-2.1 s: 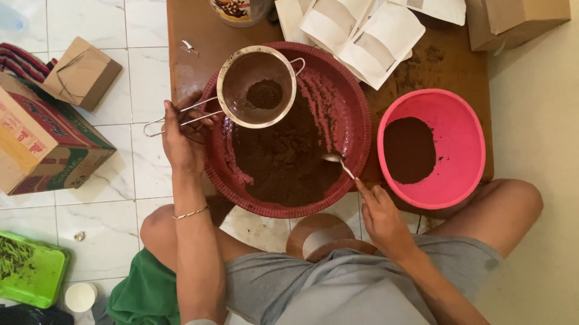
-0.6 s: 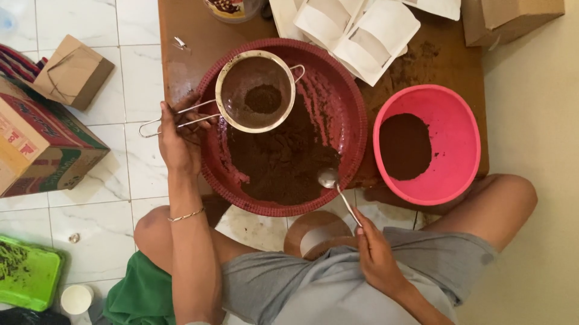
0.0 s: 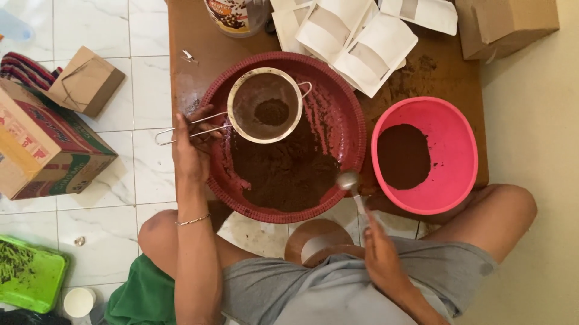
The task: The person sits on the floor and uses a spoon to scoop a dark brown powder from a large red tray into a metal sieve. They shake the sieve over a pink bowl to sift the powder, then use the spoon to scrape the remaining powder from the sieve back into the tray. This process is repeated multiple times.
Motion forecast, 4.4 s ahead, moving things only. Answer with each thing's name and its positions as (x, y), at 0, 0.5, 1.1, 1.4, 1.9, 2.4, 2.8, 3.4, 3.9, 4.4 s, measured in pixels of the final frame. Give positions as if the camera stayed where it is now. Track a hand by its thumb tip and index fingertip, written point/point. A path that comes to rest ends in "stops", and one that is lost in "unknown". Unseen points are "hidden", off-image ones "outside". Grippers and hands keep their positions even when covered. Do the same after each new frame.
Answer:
metal sieve with wire handle: (264, 106) (277, 114) (296, 119) (326, 126) (416, 133) (430, 130) (426, 122) (402, 115) (404, 120) (414, 116)
metal spoon: (355, 194) (334, 189) (342, 192) (351, 188) stops
left hand: (175, 115)/(208, 108) (192, 120)/(225, 117) (227, 134)/(249, 129) (257, 146)/(274, 139) (330, 131)/(345, 130) (350, 114)/(363, 117) (342, 112)/(356, 114) (319, 112)/(334, 113) (318, 109)/(335, 110) (333, 97)/(346, 101)
right hand: (370, 239)/(364, 207) (351, 219)/(346, 198) (367, 220)/(370, 201) (395, 242)/(386, 213) (512, 159)/(524, 103) (514, 147)/(530, 83) (534, 135)/(529, 65) (506, 126)/(507, 58) (499, 125)/(501, 61) (499, 123)/(505, 60)

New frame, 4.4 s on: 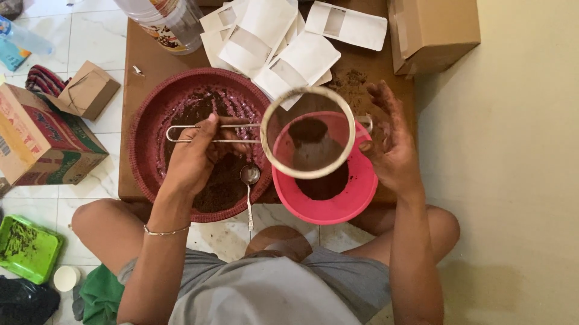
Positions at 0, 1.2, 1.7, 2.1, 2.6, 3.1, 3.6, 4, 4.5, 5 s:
metal sieve with wire handle: (307, 133) (340, 134) (344, 133) (345, 148) (346, 134) (351, 147) (330, 159) (298, 159) (294, 155) (291, 155)
left hand: (210, 115)/(238, 118) (244, 106)/(270, 111) (246, 111)/(272, 115) (249, 114)/(276, 122) (249, 112)/(276, 118) (256, 114)/(281, 122) (241, 124)/(267, 131) (204, 129)/(232, 136) (199, 130)/(226, 137) (204, 130)/(230, 135)
right hand: (351, 144)/(378, 81) (397, 147)/(421, 86) (411, 155)/(431, 94) (398, 163)/(430, 100) (397, 163)/(434, 101) (404, 165)/(436, 103) (374, 184)/(407, 109) (343, 175)/(367, 102) (329, 167)/(357, 106) (343, 166)/(359, 107)

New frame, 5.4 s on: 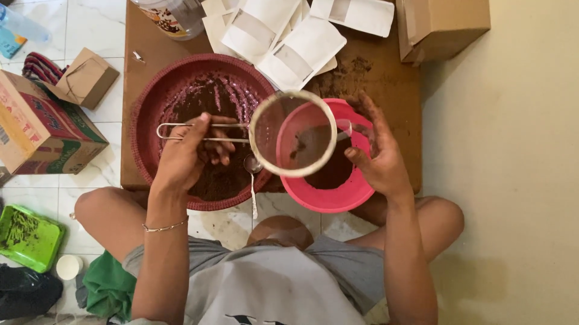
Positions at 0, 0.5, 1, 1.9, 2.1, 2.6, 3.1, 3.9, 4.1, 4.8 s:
metal sieve with wire handle: (292, 134) (295, 134) (295, 143) (174, 114) (175, 118) (156, 126) (163, 126) (179, 124) (176, 122) (172, 122)
metal spoon: (253, 186) (253, 186) (253, 186) (253, 189) (240, 184) (245, 191) (221, 179) (237, 166) (247, 167) (214, 198)
left hand: (201, 114)/(228, 118) (202, 115)/(229, 119) (202, 117)/(230, 122) (98, 131)/(125, 126) (97, 129)/(129, 125) (84, 130)/(116, 127) (98, 128)/(130, 128) (111, 124)/(139, 122) (106, 122)/(137, 120) (104, 123)/(137, 123)
right hand: (341, 151)/(360, 93) (341, 154)/(361, 93) (342, 157)/(365, 96) (259, 209)/(261, 223) (263, 206)/(258, 219) (266, 217)/(272, 209) (252, 210)/(250, 197) (262, 194)/(264, 175) (267, 199)/(274, 180) (239, 222)/(240, 196)

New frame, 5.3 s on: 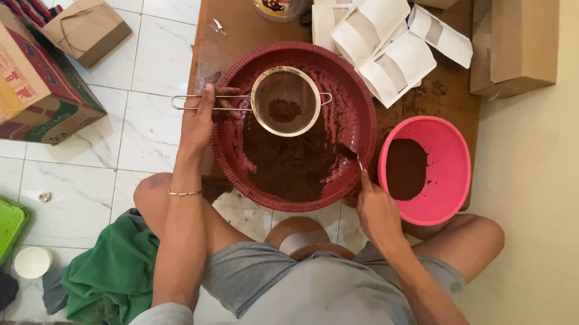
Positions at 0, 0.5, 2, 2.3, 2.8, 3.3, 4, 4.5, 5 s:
metal spoon: (356, 159) (327, 182) (296, 189) (294, 187) (313, 195) (313, 196) (315, 185) (298, 194) (305, 190)
left hand: (205, 83)/(233, 88) (217, 84)/(240, 94) (213, 86)/(241, 92) (216, 86)/(242, 92) (224, 79)/(245, 102) (224, 80)/(244, 102) (222, 86)/(246, 95) stops
right hand: (366, 195)/(364, 172) (340, 218)/(336, 192) (327, 205)/(309, 194) (328, 204)/(307, 193) (352, 208)/(334, 194) (359, 195)/(333, 191) (367, 208)/(341, 183) (344, 215)/(319, 194) (356, 209)/(330, 188)

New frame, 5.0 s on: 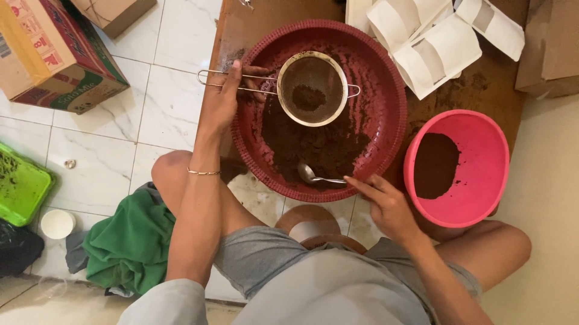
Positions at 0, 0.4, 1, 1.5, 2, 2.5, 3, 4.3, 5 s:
metal sieve with wire handle: (311, 88) (313, 90) (311, 91) (309, 90) (303, 82) (299, 77) (302, 80) (304, 92) (358, 122)
metal spoon: (320, 178) (314, 184) (331, 186) (347, 172) (349, 165) (356, 166) (381, 155) (375, 175) (375, 175)
left hand: (238, 61)/(264, 72) (238, 61)/(264, 73) (238, 62)/(263, 73) (227, 61)/(258, 70) (217, 59)/(249, 65) (211, 57)/(242, 62) (217, 53)/(245, 61) (235, 88)/(251, 91) (284, 124)/(300, 120)
right hand: (373, 203)/(348, 178) (362, 209)/(336, 184) (384, 199)/(356, 182) (400, 181)/(376, 173) (369, 191)/(362, 179) (378, 191)/(363, 185) (380, 183)/(377, 172) (373, 219)/(371, 201) (409, 211)/(399, 184)

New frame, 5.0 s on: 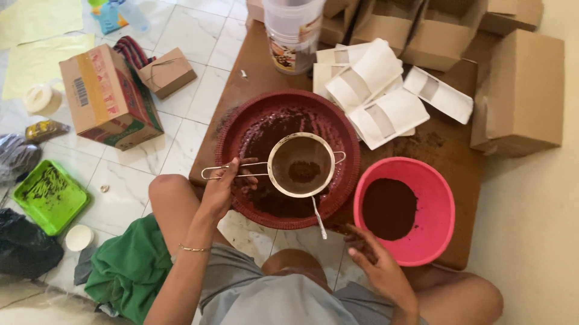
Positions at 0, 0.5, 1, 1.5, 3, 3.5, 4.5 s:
metal sieve with wire handle: (300, 165) (347, 180) (355, 184) (386, 189) (394, 176) (391, 165) (392, 162)
left hand: (235, 159)/(254, 160) (278, 160)/(295, 163) (290, 163)/(304, 167) (321, 146)/(330, 164) (326, 131)/(338, 141) (321, 128)/(334, 136) (320, 124)/(334, 133)
right hand: (350, 253)/(347, 227) (398, 248)/(396, 225) (400, 250)/(396, 228) (435, 214)/(447, 182) (454, 198)/(463, 156) (453, 195)/(459, 155) (454, 200)/(462, 161)

